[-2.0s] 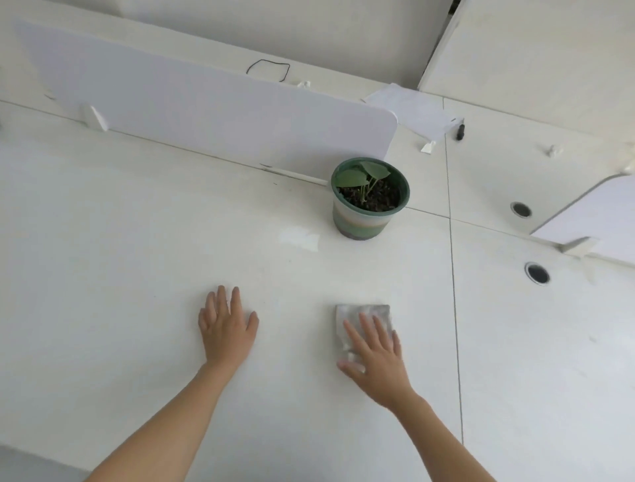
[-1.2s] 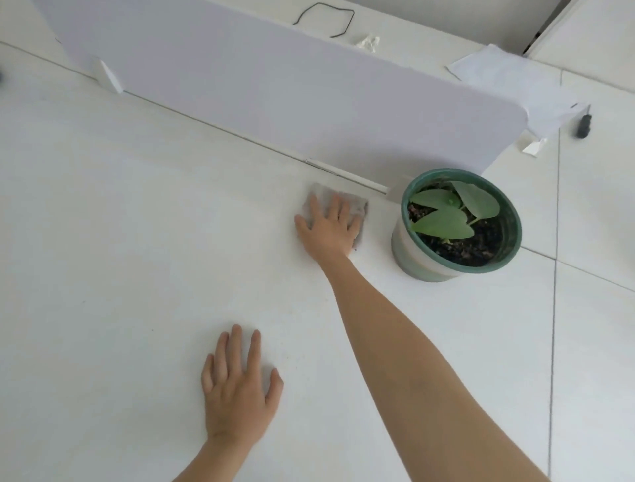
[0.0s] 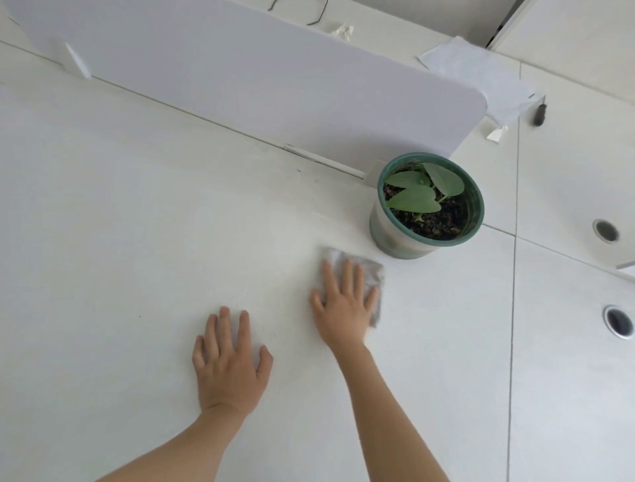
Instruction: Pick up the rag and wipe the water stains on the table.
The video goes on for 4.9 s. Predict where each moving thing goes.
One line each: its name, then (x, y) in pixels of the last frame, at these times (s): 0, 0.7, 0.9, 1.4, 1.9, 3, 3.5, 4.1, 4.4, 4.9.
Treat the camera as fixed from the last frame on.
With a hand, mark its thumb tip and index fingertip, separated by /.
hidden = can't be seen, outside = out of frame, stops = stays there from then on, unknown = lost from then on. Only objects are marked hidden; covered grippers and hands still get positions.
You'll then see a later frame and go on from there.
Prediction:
grey cloth rag: (353, 283) (497, 352) (473, 395) outside outside outside outside outside outside outside
left hand: (257, 346)/(238, 316) (260, 353)/(244, 330) (261, 352)/(243, 320) (254, 351)/(242, 318) outside outside outside outside outside outside
right hand: (318, 285)/(331, 254) (466, 344)/(477, 326) (446, 384)/(452, 368) outside outside outside outside outside outside outside

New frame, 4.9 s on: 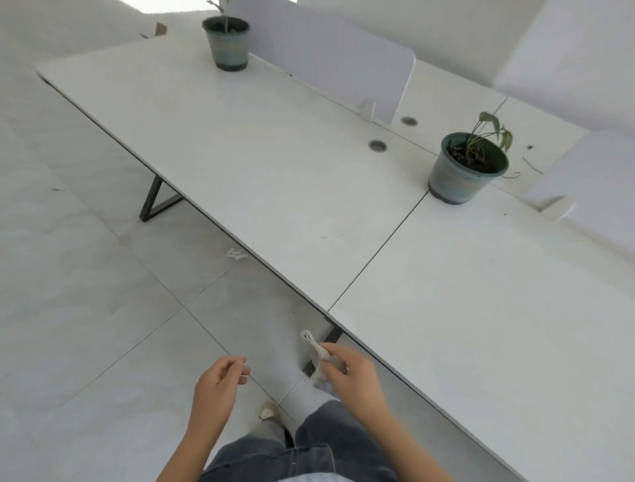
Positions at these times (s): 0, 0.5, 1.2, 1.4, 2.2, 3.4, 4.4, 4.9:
grey cloth rag: (319, 358) (439, 241) (467, 224) (421, 198) (466, 223) (374, 213) (286, 258) (190, 285)
left hand: (238, 360)/(250, 360) (303, 246)/(311, 244) (328, 212)/(315, 207) (328, 213)/(315, 207) (326, 213)/(313, 208) (331, 209)/(319, 198) (236, 253)/(244, 254) (91, 283)/(103, 285)
right hand: (321, 362)/(307, 355) (451, 242)/(448, 232) (440, 226)/(453, 219) (397, 200)/(402, 197) (445, 230)/(450, 232) (371, 212)/(371, 211) (282, 245)/(279, 240) (179, 272)/(181, 275)

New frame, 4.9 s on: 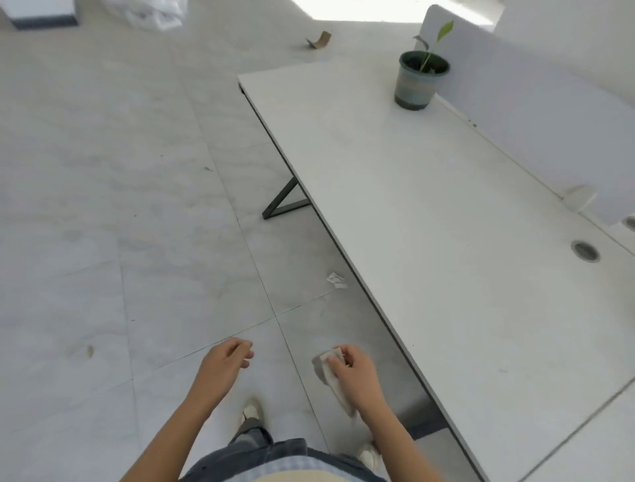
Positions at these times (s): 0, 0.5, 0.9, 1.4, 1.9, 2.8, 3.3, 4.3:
grey cloth rag: (334, 377) (262, 296) (266, 184) (295, 132) (314, 106) (398, 111) (386, 81) (374, 108)
left hand: (246, 341)/(256, 346) (183, 280)/(192, 286) (194, 189)/(202, 194) (238, 134)/(242, 139) (293, 81)/(298, 83) (313, 96)/(308, 99) (312, 97)/(309, 94) (314, 90)/(310, 97)
right hand: (327, 356)/(326, 357) (260, 278)/(256, 278) (262, 170)/(260, 172) (298, 123)/(297, 120) (324, 101)/(323, 101) (380, 112)/(398, 113) (370, 79)/(382, 81) (348, 118)/(359, 115)

